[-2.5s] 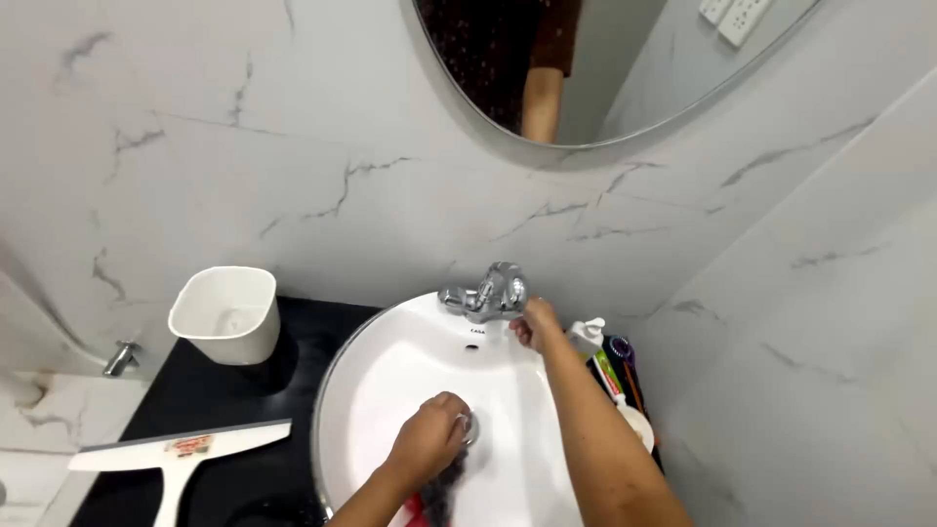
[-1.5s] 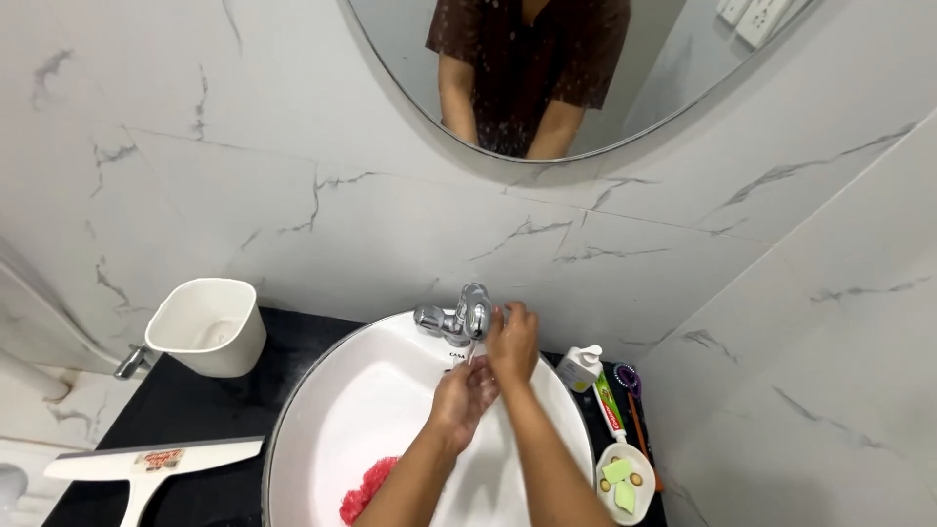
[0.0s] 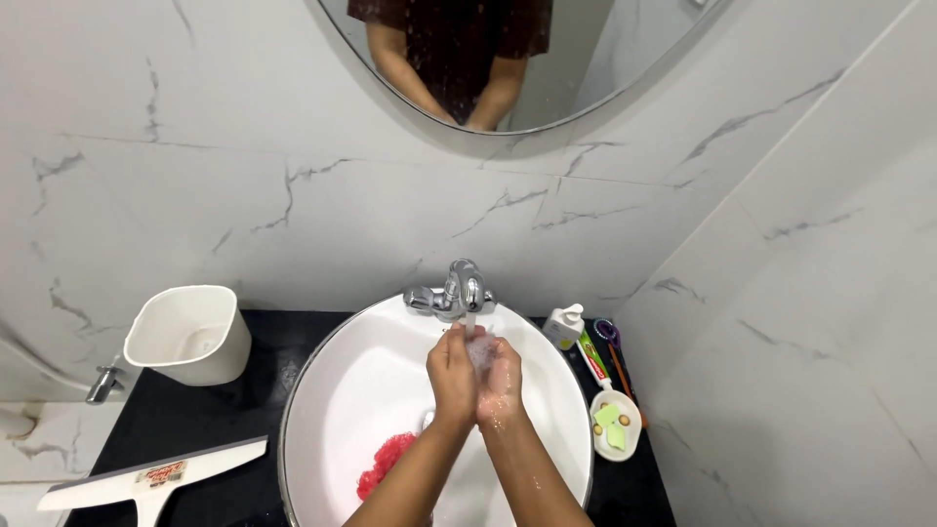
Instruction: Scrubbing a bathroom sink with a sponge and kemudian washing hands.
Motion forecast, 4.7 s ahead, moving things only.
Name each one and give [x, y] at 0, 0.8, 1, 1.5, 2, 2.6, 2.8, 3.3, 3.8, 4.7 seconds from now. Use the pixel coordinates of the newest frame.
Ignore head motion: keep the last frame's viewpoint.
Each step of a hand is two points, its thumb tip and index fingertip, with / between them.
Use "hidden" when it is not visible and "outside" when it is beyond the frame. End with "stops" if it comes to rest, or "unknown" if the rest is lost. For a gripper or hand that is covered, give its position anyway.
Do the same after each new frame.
red and grey scrubbing cloth: [387, 464] [387, 464] [387, 464] [387, 464] [387, 464] [387, 464] [387, 464] [387, 464] [387, 464] [414, 487]
left hand: [455, 327]/[482, 336] [454, 316]/[475, 320] [443, 338]/[465, 338] [414, 334]/[436, 334] [441, 347]/[454, 351] [437, 325]/[452, 318] [444, 337]/[461, 341] [437, 337]/[452, 335] [432, 365]/[451, 369] [413, 484]/[397, 456]
right hand: [487, 340]/[478, 336] [492, 322]/[485, 321] [474, 346]/[458, 342] [464, 339]/[450, 336] [466, 353]/[456, 349] [485, 338]/[476, 330] [485, 354]/[473, 345] [480, 346]/[470, 341] [460, 357]/[455, 358] [471, 298]/[473, 284]

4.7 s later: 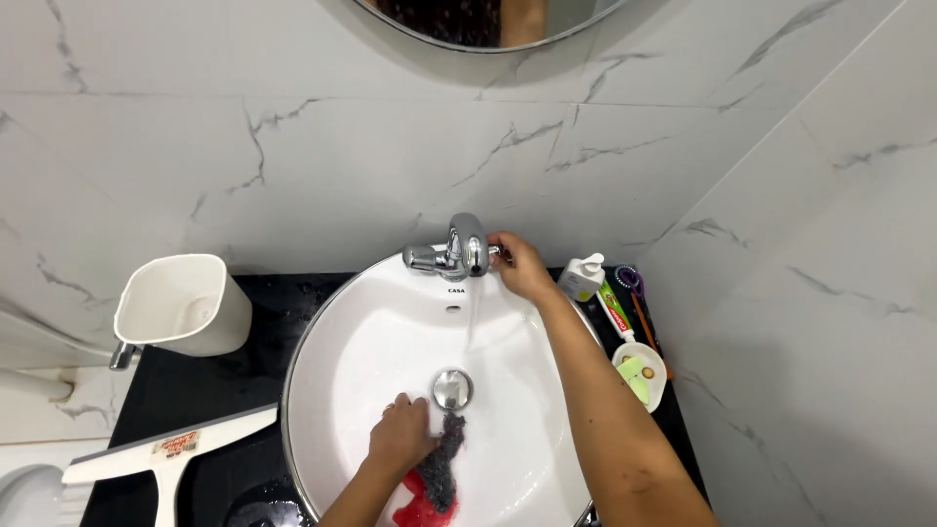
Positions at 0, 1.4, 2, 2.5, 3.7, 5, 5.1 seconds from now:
red and grey scrubbing cloth: [433, 479] [522, 245] [521, 178] [510, 161] [536, 161] [536, 179] [531, 168]
left hand: [439, 449]/[421, 422] [496, 216]/[500, 224] [503, 248]/[506, 256] [506, 246]/[504, 255] [511, 240]/[502, 251] [503, 240]/[494, 244] [502, 243]/[494, 245]
right hand: [487, 256]/[487, 240] [494, 280]/[503, 267] [483, 267]/[486, 252] [483, 269]/[479, 254] [486, 271]/[483, 260] [482, 253]/[481, 238] [483, 259]/[480, 245]

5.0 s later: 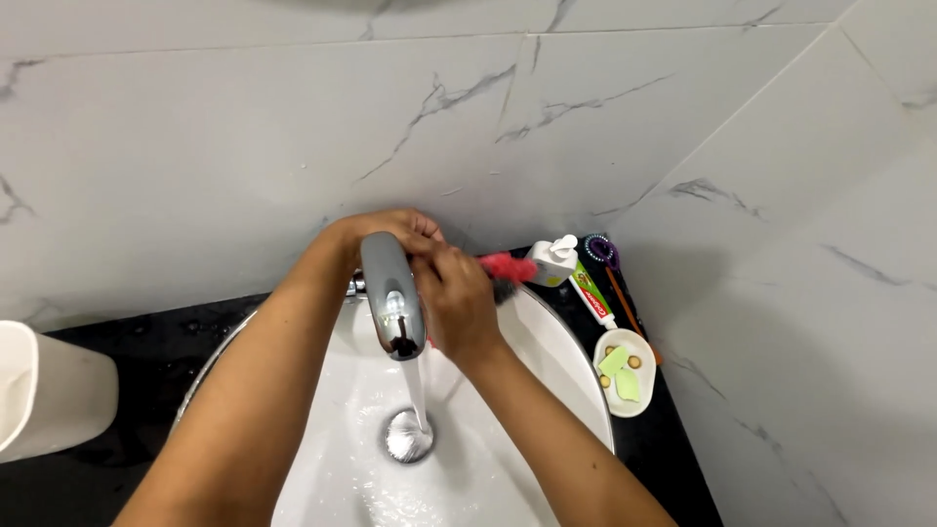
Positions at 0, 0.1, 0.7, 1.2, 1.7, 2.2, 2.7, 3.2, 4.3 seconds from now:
red and grey scrubbing cloth: [499, 275] [492, 270] [495, 282] [497, 281] [493, 275] [460, 320] [483, 275] [480, 282] [458, 304]
chrome tap knob: hidden hidden [435, 269] [434, 269] [434, 264] [429, 269] [419, 263] [432, 264] [416, 258]
left hand: [447, 250]/[436, 254] [446, 255]/[436, 256] [444, 243]/[419, 260] [443, 246]/[430, 255] [438, 242]/[427, 250] [430, 256]/[431, 252] [440, 250]/[425, 261] [439, 248]/[422, 259] [439, 236]/[415, 254]
right hand: [420, 279]/[416, 259] [421, 288]/[414, 271] [427, 319]/[420, 305] [434, 320]/[423, 300] [435, 305]/[420, 292] [443, 304]/[435, 293] [420, 295]/[409, 279] [433, 308]/[418, 295] [423, 294]/[413, 288]

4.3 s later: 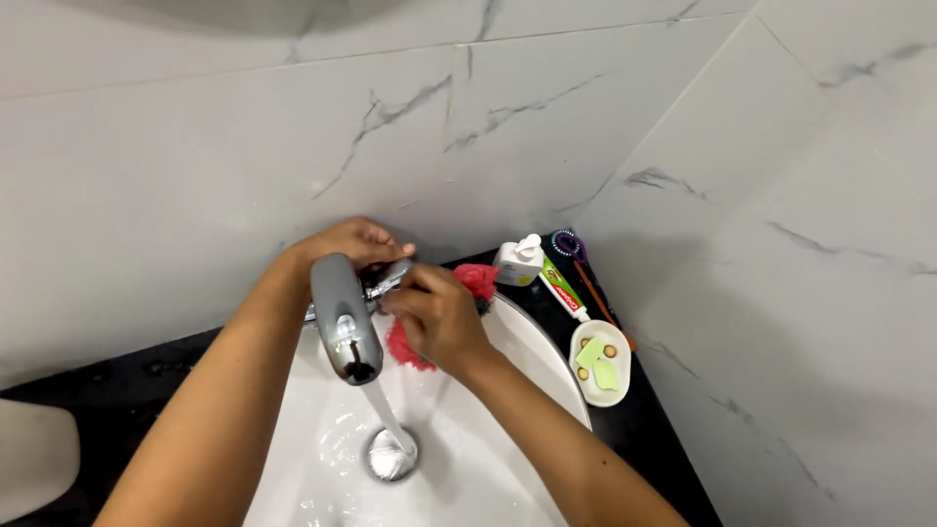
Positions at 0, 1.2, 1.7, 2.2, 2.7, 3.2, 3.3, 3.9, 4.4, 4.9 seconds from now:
red and grey scrubbing cloth: [436, 318] [445, 328] [430, 347] [442, 336] [451, 332] [451, 330] [449, 334] [354, 382] [352, 380] [357, 375]
chrome tap knob: [392, 275] [385, 295] [401, 282] [404, 281] [408, 280] [406, 273] [407, 282] [407, 283] [403, 284] [408, 275]
left hand: [413, 251]/[391, 271] [404, 264]/[388, 285] [418, 255]/[416, 277] [410, 272]/[402, 284] [418, 257]/[398, 273] [420, 254]/[390, 286] [417, 262]/[398, 284] [409, 258]/[397, 281] [411, 258]/[384, 274] [415, 254]/[396, 272]
right hand: [400, 311]/[389, 306] [394, 284]/[388, 274] [431, 310]/[418, 300] [392, 292]/[380, 282] [416, 316]/[412, 306] [394, 306]/[386, 294] [401, 319]/[392, 307] [396, 316]/[395, 306] [388, 313]/[393, 305] [371, 307]/[380, 295]

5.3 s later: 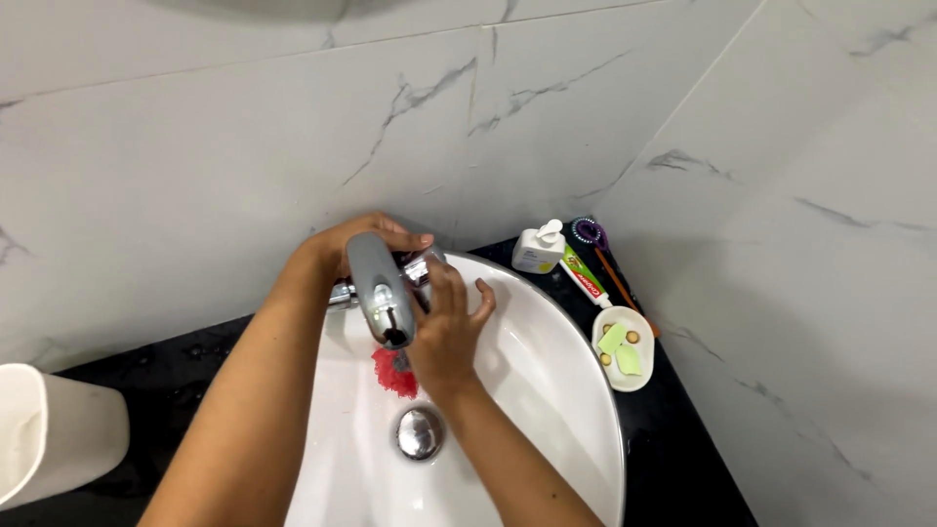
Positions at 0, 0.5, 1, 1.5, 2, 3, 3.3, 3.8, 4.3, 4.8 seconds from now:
red and grey scrubbing cloth: [398, 367] [413, 358] [315, 380] [308, 379] [328, 374] [322, 388] [324, 385] [318, 383] [337, 389] [318, 393]
left hand: [428, 240]/[409, 261] [362, 221]/[367, 230] [320, 272]/[330, 296] [313, 272]/[322, 289] [319, 275]/[317, 286] [327, 270]/[329, 284] [323, 285]/[315, 292] [322, 275]/[316, 295] [325, 275]/[326, 297] [322, 262]/[328, 292]
right hand: [402, 304]/[406, 281] [426, 312]/[421, 288] [350, 314]/[338, 291] [347, 318]/[342, 299] [336, 312]/[345, 304] [351, 363]/[342, 339] [351, 321]/[350, 302] [354, 318]/[346, 294] [342, 305]/[339, 284] [347, 328]/[336, 295]

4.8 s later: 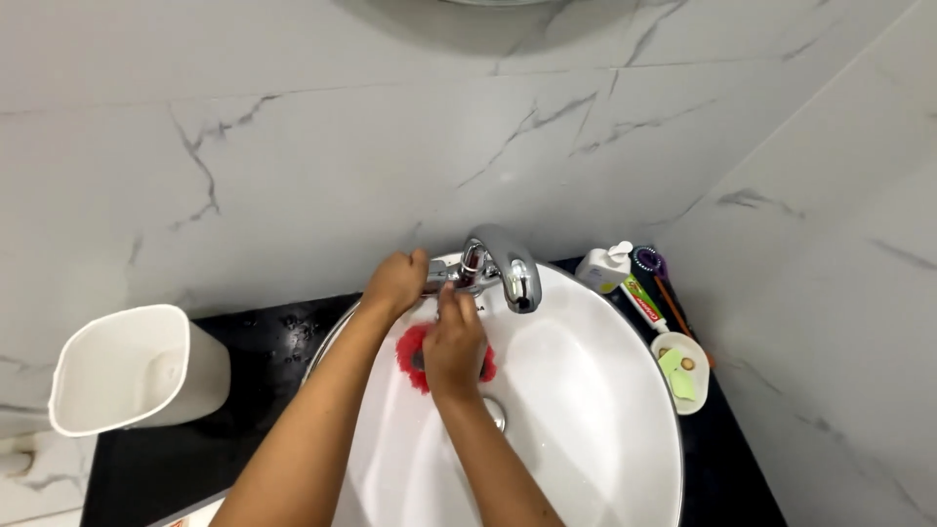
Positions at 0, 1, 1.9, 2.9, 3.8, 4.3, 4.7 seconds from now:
red and grey scrubbing cloth: [420, 359] [422, 354] [455, 367] [430, 402] [478, 354] [466, 375] [507, 352]
left hand: [420, 248]/[416, 276] [419, 259]/[424, 291] [415, 292]/[419, 329] [398, 336]/[401, 332] [464, 298]/[460, 298] [511, 316]/[508, 300] [496, 344]/[486, 330]
right hand: [448, 305]/[443, 275] [445, 316]/[446, 287] [477, 326]/[481, 314] [487, 412]/[480, 400] [591, 428]/[584, 421] [547, 358]/[521, 308] [519, 323]/[497, 295]

